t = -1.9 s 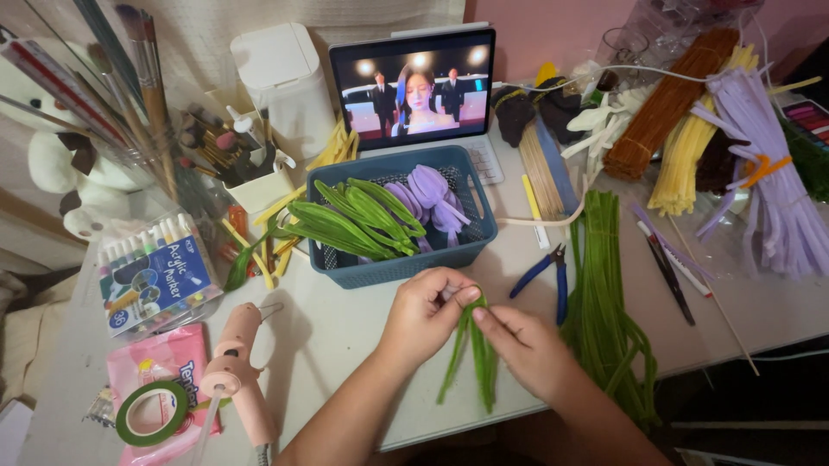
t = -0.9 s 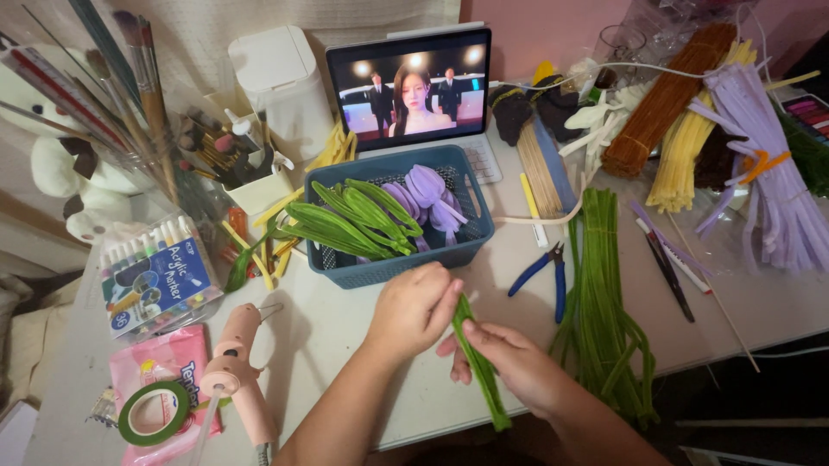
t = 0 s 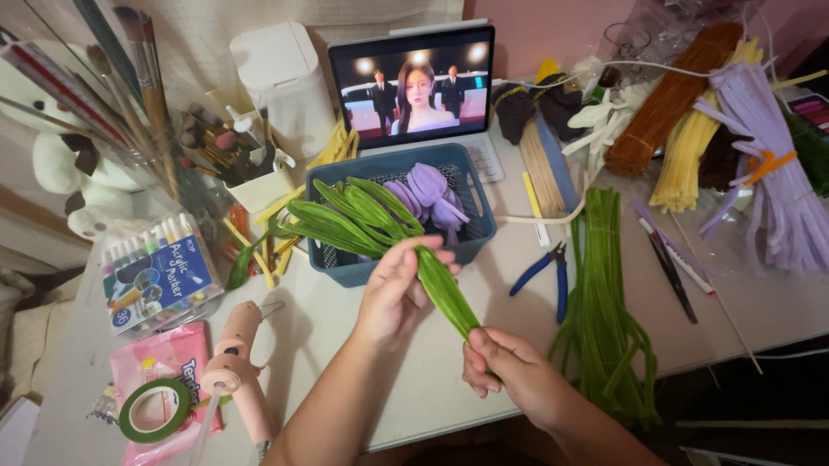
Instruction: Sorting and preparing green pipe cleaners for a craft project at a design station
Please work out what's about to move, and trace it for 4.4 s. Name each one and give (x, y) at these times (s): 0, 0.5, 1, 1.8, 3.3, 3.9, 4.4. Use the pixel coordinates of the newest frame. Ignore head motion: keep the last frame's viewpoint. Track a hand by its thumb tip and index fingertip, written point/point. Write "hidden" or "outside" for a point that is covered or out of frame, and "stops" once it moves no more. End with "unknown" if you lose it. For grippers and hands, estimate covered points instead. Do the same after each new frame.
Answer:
green pipe cleaner leaf: (448, 298) (447, 311) (443, 293) (447, 301) (457, 313) (430, 302) (426, 300)
left hand: (411, 255)/(438, 241) (411, 259)/(423, 261) (481, 306)/(465, 328) (424, 256)/(408, 283) (446, 277)/(431, 287) (399, 249)/(404, 277) (391, 244)/(395, 273)
right hand: (474, 335)/(480, 368) (467, 338)/(472, 374) (471, 334)/(473, 368) (482, 336)/(485, 372) (463, 326)/(449, 348) (462, 341)/(465, 376) (460, 347)/(469, 372)

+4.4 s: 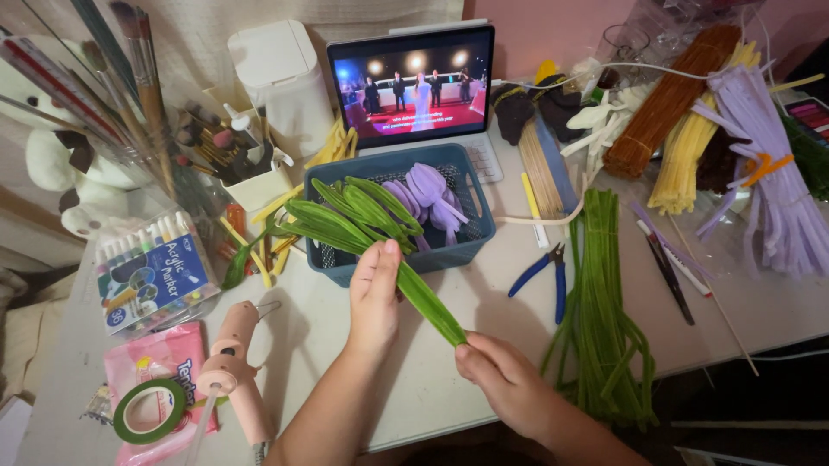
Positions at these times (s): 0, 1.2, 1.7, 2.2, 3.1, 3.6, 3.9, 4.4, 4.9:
green pipe cleaner leaf: (426, 302) (431, 295) (434, 304) (441, 300) (447, 283) (442, 280) (436, 277) (443, 285) (454, 388)
left hand: (391, 245)/(395, 274) (378, 244)/(395, 256) (446, 286)/(425, 299) (396, 271)/(421, 244) (484, 308)/(474, 333) (476, 293)/(468, 319) (471, 288)/(463, 312) (495, 324)/(501, 321) (496, 348)/(506, 352)
right hand: (460, 349)/(469, 374) (478, 337)/(485, 369) (477, 346)/(490, 369) (488, 347)/(502, 373) (490, 333)/(502, 359) (483, 330)/(485, 314) (482, 327)/(485, 306) (510, 317)/(500, 307) (521, 331)/(505, 335)

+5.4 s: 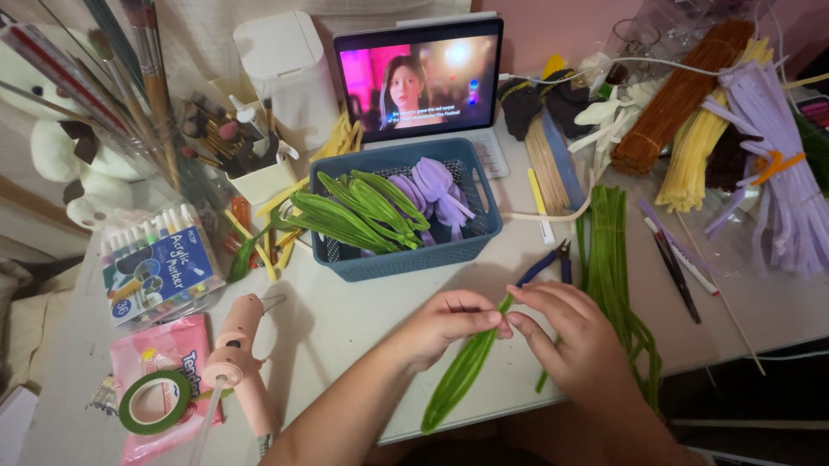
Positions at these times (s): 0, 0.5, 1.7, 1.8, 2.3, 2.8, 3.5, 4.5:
green pipe cleaner leaf: (462, 370) (448, 384) (461, 368) (463, 373) (498, 359) (467, 376) (468, 321) (459, 354)
left hand: (499, 320)/(503, 326) (505, 351)/(507, 357) (506, 344)/(517, 357) (512, 350)/(515, 356) (517, 359)/(508, 355) (511, 357)/(521, 367) (476, 315)/(490, 312) (499, 312)/(502, 327)
right hand: (513, 320)/(510, 291) (522, 344)/(506, 334) (527, 353)/(513, 343) (525, 357)/(519, 347) (530, 355)/(536, 355) (530, 369)/(520, 357) (502, 333)/(492, 307) (508, 321)/(513, 314)

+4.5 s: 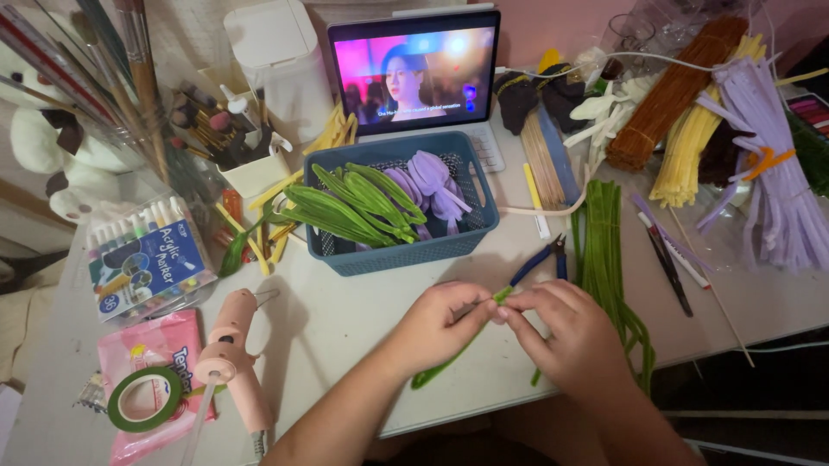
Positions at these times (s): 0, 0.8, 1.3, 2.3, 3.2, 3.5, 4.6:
green pipe cleaner leaf: (456, 347) (498, 357) (455, 369) (487, 337) (447, 296) (448, 287) (462, 305)
left hand: (496, 305)/(499, 319) (517, 355)/(504, 357) (510, 343)/(518, 358) (502, 332)/(495, 336) (514, 342)/(517, 295) (505, 325)/(541, 317) (425, 270)/(446, 245)
right hand: (506, 313)/(511, 307) (524, 352)/(528, 358) (535, 358)/(520, 345) (518, 339)/(513, 329) (503, 345)/(500, 350) (486, 354)/(468, 340) (496, 357)/(501, 378)

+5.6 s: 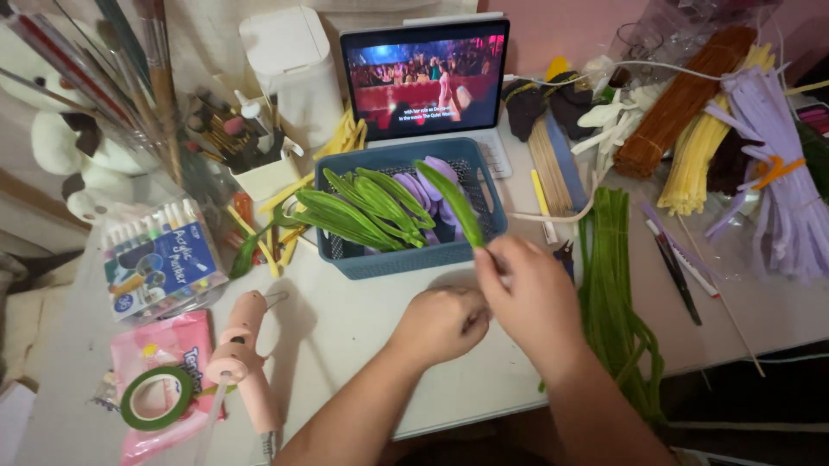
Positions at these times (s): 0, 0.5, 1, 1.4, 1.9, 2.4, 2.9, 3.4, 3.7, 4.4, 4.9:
green pipe cleaner leaf: (453, 201) (401, 188) (408, 187) (388, 166) (406, 127) (458, 180) (458, 180) (458, 180) (458, 180) (458, 180) hidden
pile of green pipe cleaner leaves: (367, 211) (367, 211) (367, 211) (367, 211) (367, 211) (367, 211) (368, 220) (362, 224) (361, 215) (408, 196) (405, 198)
left hand: (486, 316)/(474, 322) (483, 314)/(478, 315) (488, 319)/(486, 314) (484, 320)/(486, 311) (468, 285)/(475, 281) (389, 218)/(397, 214) (333, 209)/(320, 186) (312, 210)/(309, 180) (306, 210)/(303, 178) (311, 200)/(303, 176) (309, 196)/(310, 177)
right hand: (476, 255)/(486, 260) (472, 248)/(477, 233) (431, 202)/(435, 194) (374, 175)/(409, 167) (426, 133)/(429, 130) (409, 165)/(414, 143) (385, 186)/(378, 164) (411, 174)/(411, 140) (376, 219)/(372, 199) (349, 232)/(350, 209) (406, 194)/(417, 174)

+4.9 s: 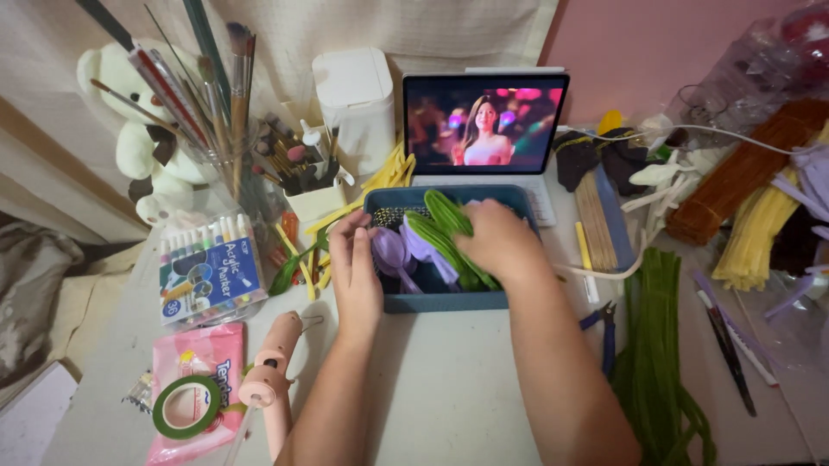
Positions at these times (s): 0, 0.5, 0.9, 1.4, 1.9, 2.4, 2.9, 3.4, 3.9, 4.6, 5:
pile of green pipe cleaner leaves: (448, 241) (483, 255) stops
bundle of green pipe cleaners: (655, 353) (655, 353) (655, 353) (630, 369) (613, 358) (532, 330) (455, 314) (467, 318) (468, 313) (444, 319) (446, 316)
loose green pipe cleaners: hidden hidden hidden hidden hidden (627, 302) (595, 240) (684, 241) (662, 250) (653, 261) (653, 261)
left hand: (359, 232)/(361, 213) (423, 253)/(416, 241) (479, 311)/(487, 301) (574, 392)/(574, 383) (596, 306)/(587, 291) (547, 338)/(563, 306) (447, 303)/(479, 279) (453, 322)/(492, 304) (463, 313)/(490, 296) (473, 306)/(454, 261) (468, 296)/(457, 265)
right hand: (450, 238)/(462, 218) (520, 246)/(512, 223) (680, 369)/(667, 372) (603, 335)/(649, 319) (590, 336)/(636, 293) (630, 293)/(611, 298) (603, 217)/(601, 224) (695, 207)/(678, 213) (639, 219)/(641, 207) (467, 279)/(465, 272) (472, 275)/(468, 273)

